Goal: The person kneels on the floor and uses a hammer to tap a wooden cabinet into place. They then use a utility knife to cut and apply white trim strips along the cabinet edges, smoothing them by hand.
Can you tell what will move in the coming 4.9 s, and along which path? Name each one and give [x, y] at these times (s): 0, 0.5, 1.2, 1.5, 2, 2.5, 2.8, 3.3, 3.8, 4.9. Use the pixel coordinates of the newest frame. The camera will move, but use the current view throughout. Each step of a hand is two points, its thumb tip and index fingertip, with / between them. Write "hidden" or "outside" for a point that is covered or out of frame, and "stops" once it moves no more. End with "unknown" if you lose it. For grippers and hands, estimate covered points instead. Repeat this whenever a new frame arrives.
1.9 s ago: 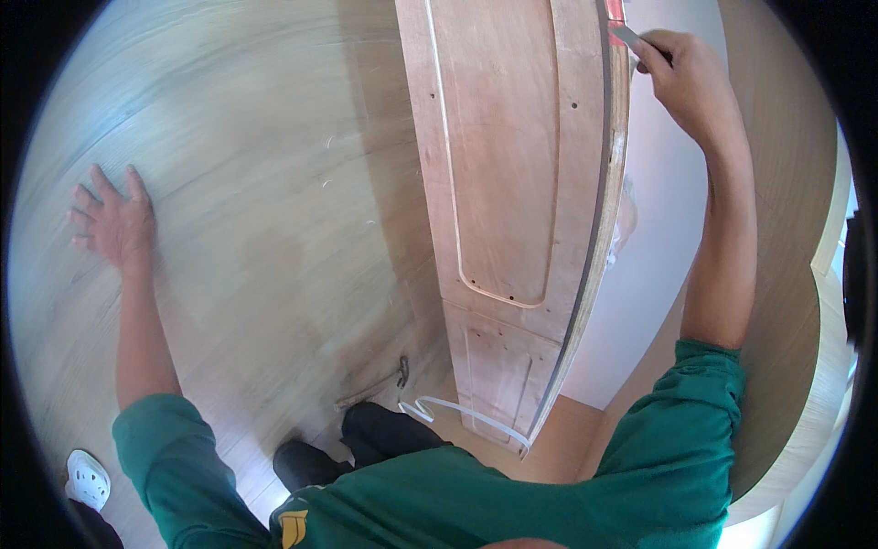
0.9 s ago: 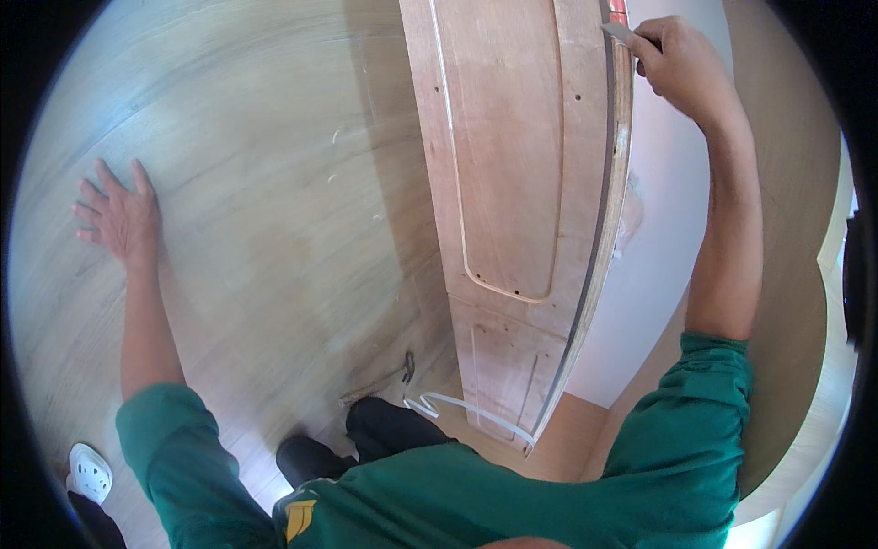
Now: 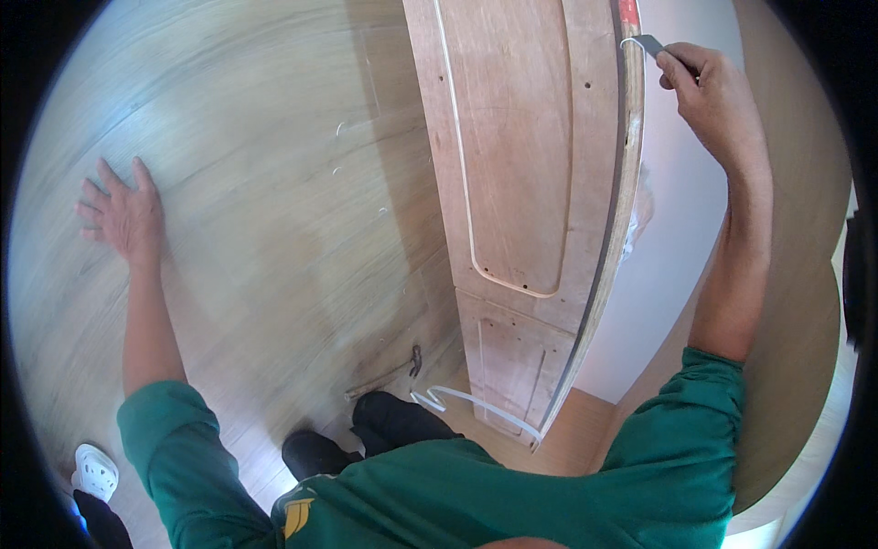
black and yellow utility knife: [669, 58] [669, 58] [652, 44] [662, 64] [669, 63] [650, 56] [669, 74] [667, 76] [657, 74] [656, 82]
right hand: [659, 55]/[662, 64] [665, 61]/[663, 65] [647, 42]/[652, 56] [656, 64]/[665, 79] [670, 61]/[670, 69] [650, 53]/[655, 63] [665, 70]/[669, 82] [663, 78]/[664, 94] [656, 74]/[659, 81] [659, 88]/[663, 99]

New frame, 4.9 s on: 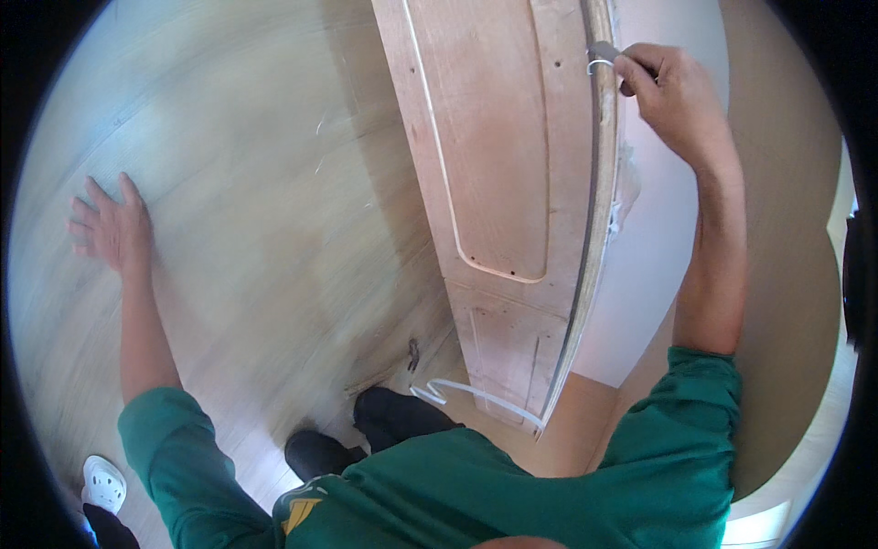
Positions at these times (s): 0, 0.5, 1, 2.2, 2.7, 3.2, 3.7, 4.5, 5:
black and yellow utility knife: [627, 62] [628, 68] [648, 89] [629, 100] [632, 120] [643, 135] [644, 152] [630, 145] [630, 158]
right hand: [630, 67]/[636, 78] [626, 65]/[636, 77] [634, 81]/[640, 93] [632, 104]/[634, 111] [634, 124]/[634, 127] [639, 135]/[638, 135] [638, 146]/[637, 148] [624, 148]/[625, 145] [626, 155]/[628, 154]

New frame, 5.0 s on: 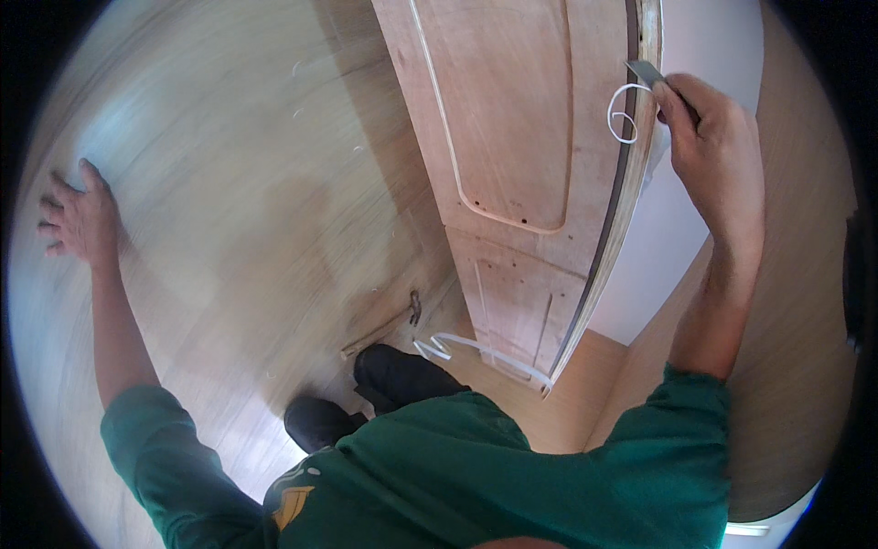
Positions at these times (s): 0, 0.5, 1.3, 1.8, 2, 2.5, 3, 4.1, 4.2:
black and yellow utility knife: [668, 91] [661, 103] [679, 147] [676, 93] [664, 47] [441, 329] [432, 464] [449, 445] [450, 438]
thin curled white trim shaving: [616, 110] [616, 110] [616, 110] [625, 67] [610, 17] [389, 330] hidden hidden hidden
left hand: [85, 160]/[47, 172] [85, 164]/[47, 175] [83, 163]/[45, 176] [87, 163]/[48, 181] [102, 190]/[61, 185] [237, 381]/[188, 368] [317, 470]/[290, 454] [423, 402]/[416, 395] [423, 404]/[416, 398]
right hand: [665, 85]/[664, 86] [657, 106]/[658, 102] [675, 134]/[666, 135] [636, 75]/[658, 78] [637, 21]/[657, 35] [425, 341]/[433, 320] [419, 476]/[414, 458] [454, 432]/[444, 435] [455, 425]/[445, 428]

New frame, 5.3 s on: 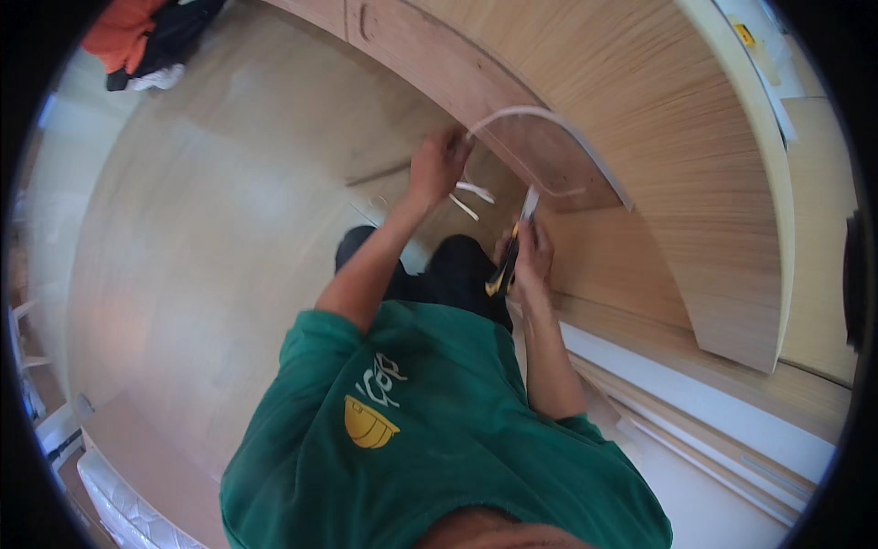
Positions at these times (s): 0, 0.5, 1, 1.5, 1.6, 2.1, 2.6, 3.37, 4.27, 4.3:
black and yellow utility knife: [512, 247] [598, 125] [584, 105] [635, 135] [625, 129] [608, 131] stops
long white trim strip: [469, 135] [511, 147] [511, 171] [535, 196] [537, 196] [529, 186] [533, 192] [527, 194] stops
left hand: [474, 147]/[465, 135] [563, 155]/[557, 132] [566, 151]/[563, 142] [568, 161]/[568, 154] [570, 164]/[571, 156] [561, 156]/[565, 155] stops
right hand: [530, 219]/[517, 223] [576, 90]/[571, 93] [566, 87]/[568, 91] [620, 129]/[626, 126] [616, 129]/[623, 127] [605, 132]/[611, 130] stops

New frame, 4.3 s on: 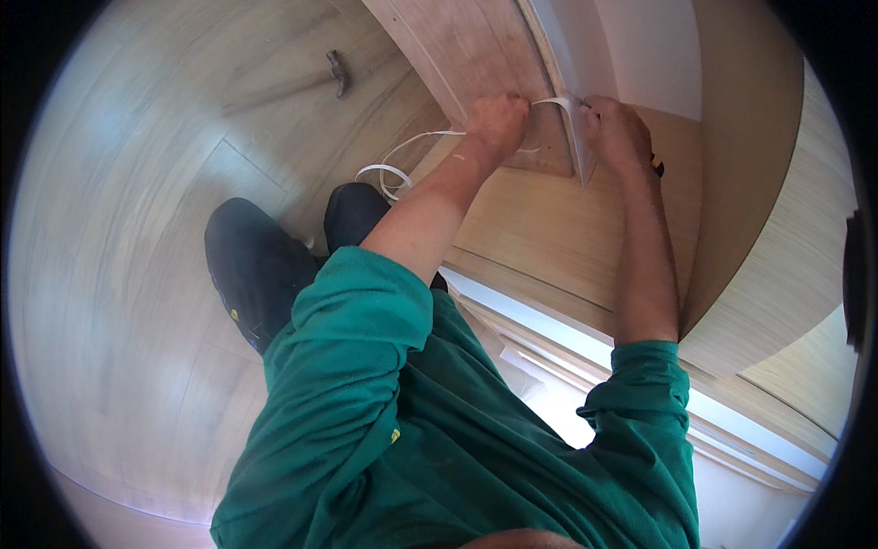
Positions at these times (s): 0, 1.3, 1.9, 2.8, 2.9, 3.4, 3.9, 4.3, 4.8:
black and yellow utility knife: [590, 108] [590, 115] [590, 114] [590, 118] [589, 119] [592, 123] [590, 125] [579, 122] [591, 132]
left hand: [514, 114]/[518, 111] [511, 122]/[515, 119] [507, 127]/[510, 123] [504, 130]/[506, 128] [504, 130]/[506, 129] [505, 132]/[507, 133] [500, 134]/[502, 133] [499, 142]/[502, 143] [497, 144]/[498, 145]
right hand: [588, 106]/[591, 104] [586, 113]/[590, 113] [586, 115]/[588, 109] [585, 117]/[588, 114] [583, 117]/[585, 113] [586, 120]/[588, 120] [584, 122]/[586, 119] [579, 121]/[579, 119] [587, 129]/[588, 126]

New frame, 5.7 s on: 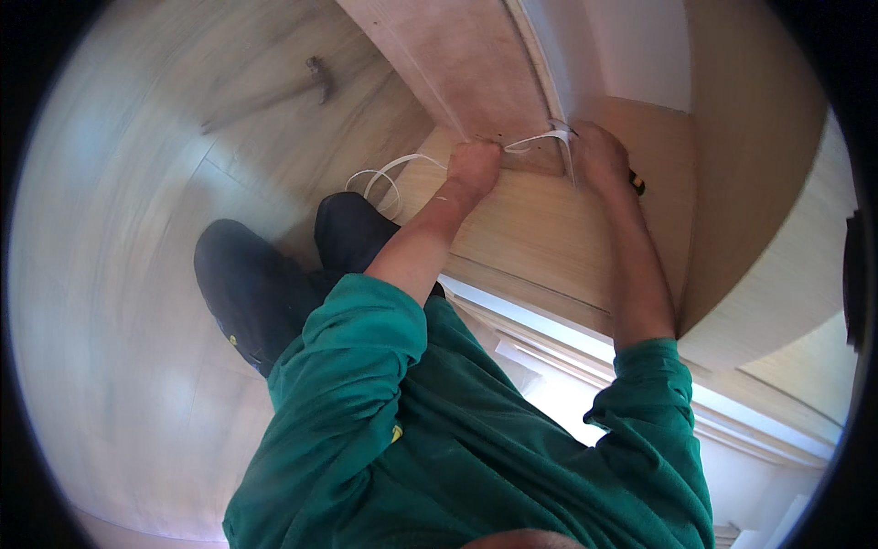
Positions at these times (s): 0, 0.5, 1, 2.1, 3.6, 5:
black and yellow utility knife: [576, 135] [542, 176] [431, 318] [375, 307] [537, 93] [594, 165]
long white trim strip: [417, 156] [408, 121] [408, 121] [408, 121] [408, 121] [434, 137]
left hand: [488, 156]/[490, 156] [430, 70]/[417, 51] [587, 36]/[564, 15] [261, 324]/[248, 310] [431, 217]/[424, 193] [524, 164]/[534, 147]
right hand: [573, 138]/[573, 134] [539, 169]/[533, 176] [424, 302]/[416, 298] [363, 283]/[347, 282] [506, 47]/[497, 48] [580, 160]/[580, 153]

